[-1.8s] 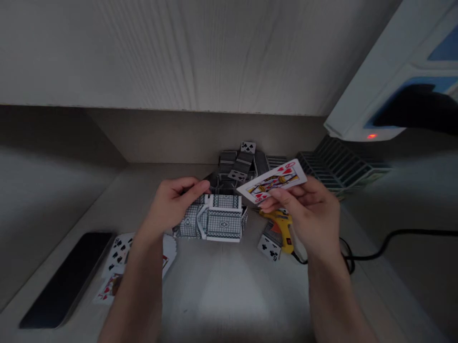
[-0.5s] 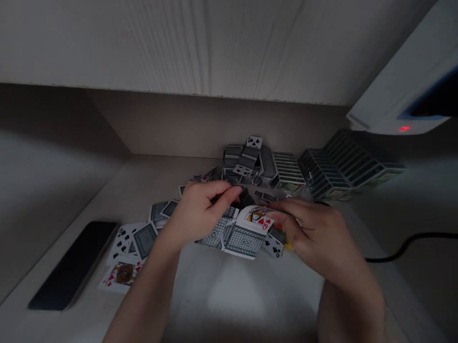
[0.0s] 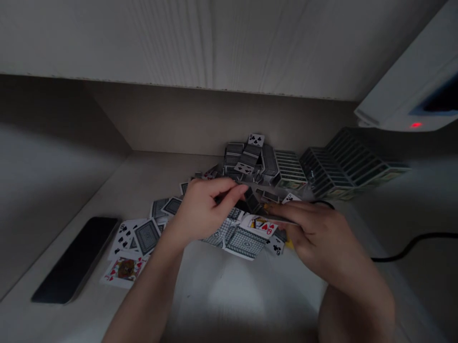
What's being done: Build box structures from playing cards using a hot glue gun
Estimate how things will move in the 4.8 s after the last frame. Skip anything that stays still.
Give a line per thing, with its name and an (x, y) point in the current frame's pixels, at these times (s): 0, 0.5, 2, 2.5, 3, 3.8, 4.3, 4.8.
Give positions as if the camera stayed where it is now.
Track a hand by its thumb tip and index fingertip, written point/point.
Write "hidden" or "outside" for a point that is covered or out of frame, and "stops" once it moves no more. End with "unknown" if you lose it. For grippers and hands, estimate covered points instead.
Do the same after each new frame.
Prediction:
queen of hearts playing card: (263, 223) (255, 210) (266, 184) (263, 188) (269, 187) (269, 172) (261, 170) (246, 183)
box made of playing cards: (235, 233) (228, 223) (230, 187) (228, 189) (235, 190) (233, 194) (231, 189) (229, 200)
left hand: (244, 188)/(241, 201) (233, 175)/(233, 190) unknown
right hand: (286, 217)/(262, 217) (269, 204)/(256, 206) (257, 187)/(263, 181) (258, 186)/(256, 183) (260, 190)/(269, 183) (260, 194)/(269, 171) (244, 219)/(262, 174) (239, 223)/(249, 183)

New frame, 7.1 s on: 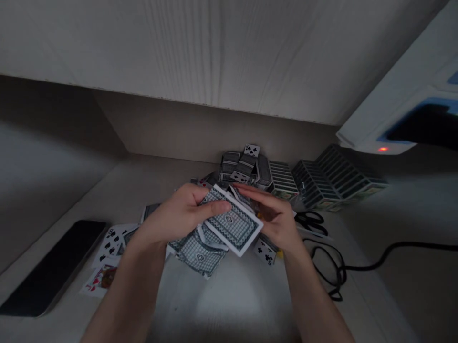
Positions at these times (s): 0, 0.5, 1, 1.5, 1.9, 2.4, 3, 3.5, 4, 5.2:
queen of hearts playing card: (230, 219) (218, 214) (179, 192) (196, 172) (207, 174) (207, 178) (214, 182) (213, 186) (212, 190) hidden
box made of playing cards: (209, 240) (219, 220) (228, 205) (248, 188) (258, 189) (262, 195) (270, 200) (272, 203) stops
left hand: (233, 207)/(233, 215) (210, 197)/(214, 205) (181, 170)/(193, 176) (197, 163)/(203, 152) (204, 174)/(209, 160) (206, 184)/(205, 162) (220, 190)/(217, 169) (217, 192)/(221, 180) (217, 194)/(222, 187) (215, 188)/(223, 189)
right hand: (244, 222)/(241, 190) (263, 199)/(268, 166) (259, 208)/(257, 183) (272, 194)/(275, 173) (279, 192)/(282, 171) (287, 194)/(287, 175) (291, 195)/(290, 178) (293, 195)/(288, 180) (292, 196)/(289, 178) (283, 202)/(297, 174)

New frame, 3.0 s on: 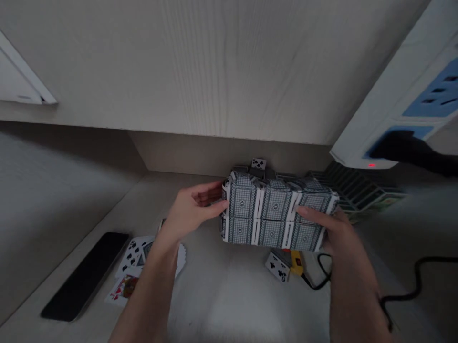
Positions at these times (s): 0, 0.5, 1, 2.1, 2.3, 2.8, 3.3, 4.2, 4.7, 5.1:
box made of playing cards: (277, 212) (279, 214) (279, 216) (276, 216) (276, 216) (250, 230) (223, 290) (223, 309) stops
left hand: (230, 203)/(227, 184) (227, 205)/(230, 194) (227, 207)/(232, 200) (226, 201)/(232, 202) (226, 200)/(232, 200) (205, 203)/(212, 202) (212, 226)/(212, 233) (229, 233)/(232, 236) (230, 236)/(229, 238) (224, 238)/(224, 244)
right hand: (297, 207)/(296, 189) (300, 207)/(295, 192) (298, 207)/(295, 190) (289, 213)/(302, 186) (286, 213)/(303, 186) (270, 231)/(296, 187) outside/(242, 290) (234, 238)/(234, 241) stops

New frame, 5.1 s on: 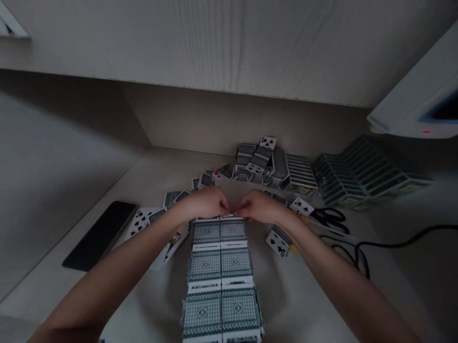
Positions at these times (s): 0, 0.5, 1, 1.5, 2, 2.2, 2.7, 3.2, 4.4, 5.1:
box made of playing cards: (221, 276) (222, 278) (220, 279) (219, 279) (218, 280) (219, 279) (219, 278) (218, 278) (228, 271) (230, 270)
left hand: (226, 213)/(226, 219) (227, 212)/(225, 216) (223, 213)/(229, 217) (224, 215)/(222, 219) (219, 217)/(225, 218) (229, 214)/(229, 217) (232, 229)/(230, 218) (232, 225)/(230, 223) (226, 214)/(229, 196) (236, 220)/(239, 212)
right hand: (236, 214)/(236, 220) (235, 213)/(235, 217) (241, 215)/(238, 221) (236, 214)/(234, 220) (239, 217)/(236, 222) (239, 216)/(233, 220) (238, 222)/(236, 218) (238, 221)/(234, 219) (233, 236)/(236, 203) (239, 241)/(235, 200)

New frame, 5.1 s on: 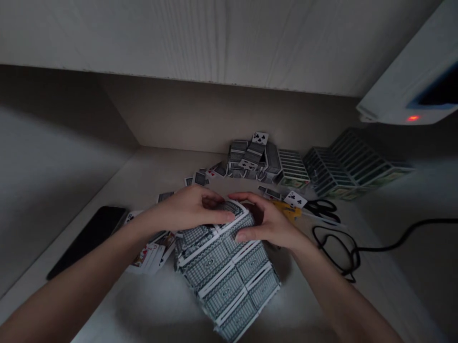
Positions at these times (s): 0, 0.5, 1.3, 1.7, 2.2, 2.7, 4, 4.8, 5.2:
box made of playing cards: (228, 269) (237, 266) (239, 266) (238, 266) (242, 267) (243, 267) (242, 267) (244, 270) (244, 271)
yellow hot glue gun: (288, 212) (288, 212) (272, 199) (262, 191) (252, 187) (249, 184) (251, 186) (252, 190) (251, 191)
left hand: (231, 217)/(234, 209) (223, 207)/(224, 218) (217, 213)/(217, 219) (217, 216)/(217, 219) (219, 214)/(219, 220) (218, 212)/(219, 219) (215, 231)/(219, 218) (217, 220)/(220, 220) (218, 219)/(219, 220)
right hand: (235, 238)/(229, 197) (253, 197)/(247, 203) unknown

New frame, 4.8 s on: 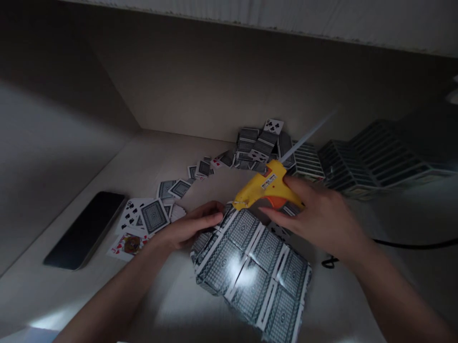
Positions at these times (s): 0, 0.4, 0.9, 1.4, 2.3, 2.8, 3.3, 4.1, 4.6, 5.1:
yellow hot glue gun: (268, 186) (266, 188) (263, 190) (265, 189) (307, 191) (276, 193) (274, 188) (292, 208) stops
right hand: (266, 208)/(278, 191) (273, 204)/(277, 198) (274, 207)/(273, 200) (275, 206)/(275, 195) (298, 206)/(309, 207) (275, 210)/(284, 194) (281, 205)/(281, 189) (285, 214)/(302, 212) (218, 276)/(236, 213) (218, 270)/(236, 210)

